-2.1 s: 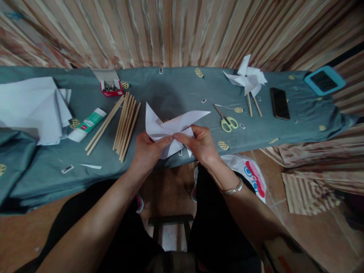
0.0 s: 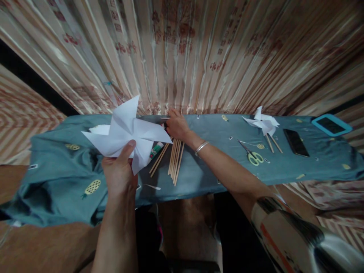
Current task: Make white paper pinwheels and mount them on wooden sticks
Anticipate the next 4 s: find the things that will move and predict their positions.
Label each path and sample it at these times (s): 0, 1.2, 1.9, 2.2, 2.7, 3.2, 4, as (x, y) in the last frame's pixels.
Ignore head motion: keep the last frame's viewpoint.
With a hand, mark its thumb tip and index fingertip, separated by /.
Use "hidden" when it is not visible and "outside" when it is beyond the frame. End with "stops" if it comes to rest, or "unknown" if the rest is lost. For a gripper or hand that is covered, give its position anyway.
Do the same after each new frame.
white paper pinwheel: (131, 136) (169, 143) (188, 142) (190, 141) (191, 142) (191, 142) (197, 145)
left hand: (138, 140)/(128, 136) (174, 144)/(165, 144) (193, 144)/(185, 142) (193, 145)/(187, 144) (194, 145)/(187, 148) (195, 145)/(188, 145) (199, 148)/(192, 146)
right hand: (167, 126)/(167, 126) (205, 155)/(205, 156) (215, 158)/(213, 160) (218, 154)/(214, 155) (211, 159)/(210, 160) (216, 161)/(214, 160) (215, 162)/(212, 165)

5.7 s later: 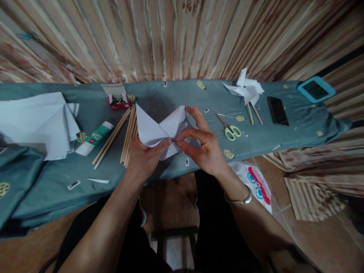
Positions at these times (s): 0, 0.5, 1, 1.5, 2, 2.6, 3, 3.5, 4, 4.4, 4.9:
white paper pinwheel: (166, 134) (166, 135) (167, 136) (167, 136) (166, 135) (168, 134) (175, 139) (177, 140) (176, 145) stops
left hand: (172, 140)/(165, 133) (173, 141)/(167, 133) (177, 144)/(169, 132) (176, 143)/(168, 130) (177, 141)/(167, 130) (174, 139)/(165, 131) (179, 144)/(172, 136) (180, 145)/(172, 140) (178, 147)/(172, 141) (178, 145)/(173, 142) (178, 142)/(172, 141)
right hand: (178, 142)/(177, 144) (177, 143)/(177, 145) (177, 144)/(177, 146) (177, 145)/(177, 145) (177, 144)/(179, 143) (187, 134)/(188, 121) (178, 146)/(179, 141) (180, 147)/(181, 143) stops

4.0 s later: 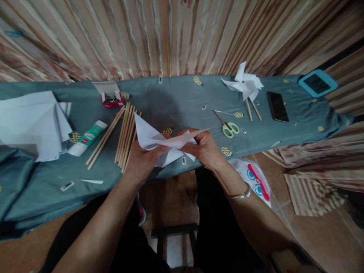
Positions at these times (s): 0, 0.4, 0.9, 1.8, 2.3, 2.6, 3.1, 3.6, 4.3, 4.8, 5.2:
left hand: (172, 146)/(167, 139) (172, 144)/(167, 141) (172, 141)/(167, 140) (174, 144)/(167, 139) (175, 144)/(171, 141) (175, 145)/(172, 142) (175, 146)/(174, 142) (174, 145)/(173, 142) stops
right hand: (172, 147)/(174, 144) (171, 148)/(175, 145) (174, 147)/(174, 144) (176, 147)/(178, 141) (179, 148)/(180, 143) (179, 147)/(181, 143) (179, 146)/(181, 144) (178, 150)/(181, 143) (177, 148)/(181, 144) (178, 148)/(181, 144) (186, 148)/(181, 145)

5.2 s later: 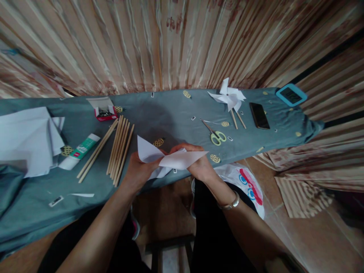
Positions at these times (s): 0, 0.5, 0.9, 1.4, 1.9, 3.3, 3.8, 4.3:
white paper pinwheel: (165, 160) (168, 162) (169, 159) (175, 161) (177, 166) (178, 171) stops
wooden stick: (126, 155) (126, 155) (126, 155) (128, 142) (138, 144) (165, 162) stops
left hand: (168, 158)/(163, 155) (168, 160)/(165, 158) (167, 162)/(163, 154) (131, 145)/(133, 138) (139, 144)/(142, 139) (165, 169)/(169, 166) (168, 169)/(169, 164) (167, 170)/(166, 165)
right hand: (175, 159)/(171, 156) (175, 161)/(171, 158) (177, 157)/(174, 155) (184, 160)/(181, 157) (185, 164)/(181, 163) (186, 166)/(182, 162) (187, 169)/(183, 163) (188, 172)/(183, 163)

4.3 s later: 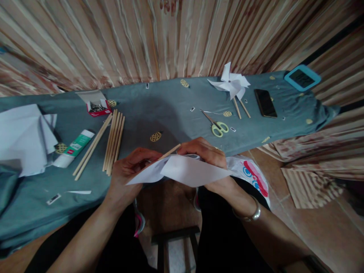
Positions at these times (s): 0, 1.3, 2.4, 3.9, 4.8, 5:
white paper pinwheel: (175, 168) (176, 167) (177, 162) (175, 161) (168, 174) (169, 173)
wooden stick: (162, 157) (165, 157) (143, 172) hidden (159, 218) (160, 218)
left hand: (163, 165)/(161, 160) (164, 164)/(163, 161) (163, 164)/(162, 168) (168, 178)/(168, 179) (171, 192)/(166, 187) (170, 193)/(167, 188)
right hand: (184, 166)/(179, 157) (184, 162)/(180, 156) (179, 161)/(179, 154) (181, 161)/(182, 158) (173, 167)/(172, 163) (173, 166)/(170, 161)

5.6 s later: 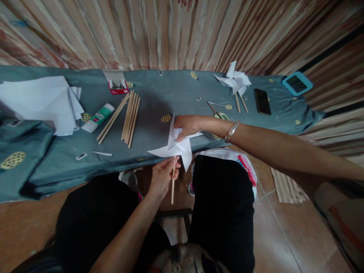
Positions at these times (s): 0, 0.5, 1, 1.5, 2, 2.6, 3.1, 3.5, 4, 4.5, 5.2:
white paper pinwheel: (176, 143) (175, 142) (175, 142) (174, 142) (174, 140) (173, 135) (166, 99) (166, 85) (166, 87) (172, 84) (175, 83)
silver thumbtack: hidden (175, 141) (176, 141) (175, 141) (175, 138) (174, 135) (166, 99) (166, 85) (166, 87) (172, 84) (175, 84)
wooden stick: (173, 174) (173, 173) (173, 172) (173, 172) (172, 172) (170, 169) (171, 139) (172, 123) (170, 122) (175, 117) (175, 117)
left hand: (181, 158)/(181, 159) (181, 157)/(181, 158) (180, 157)/(180, 158) (179, 156)/(180, 159) (179, 157)/(180, 158) (177, 154)/(177, 155) (175, 124)/(173, 125) (176, 107)/(174, 109) (175, 108)/(172, 110) (178, 115)/(174, 114) (179, 118)/(174, 117)
right hand: (178, 141)/(177, 138) (178, 142)/(176, 140) (178, 142)/(176, 140) (178, 141)/(175, 139) (176, 143)/(178, 140) (174, 123)/(182, 126) (210, 99)/(204, 107) (175, 137)/(174, 140) (165, 134)/(167, 140) (168, 130)/(172, 138) (187, 102)/(186, 106)

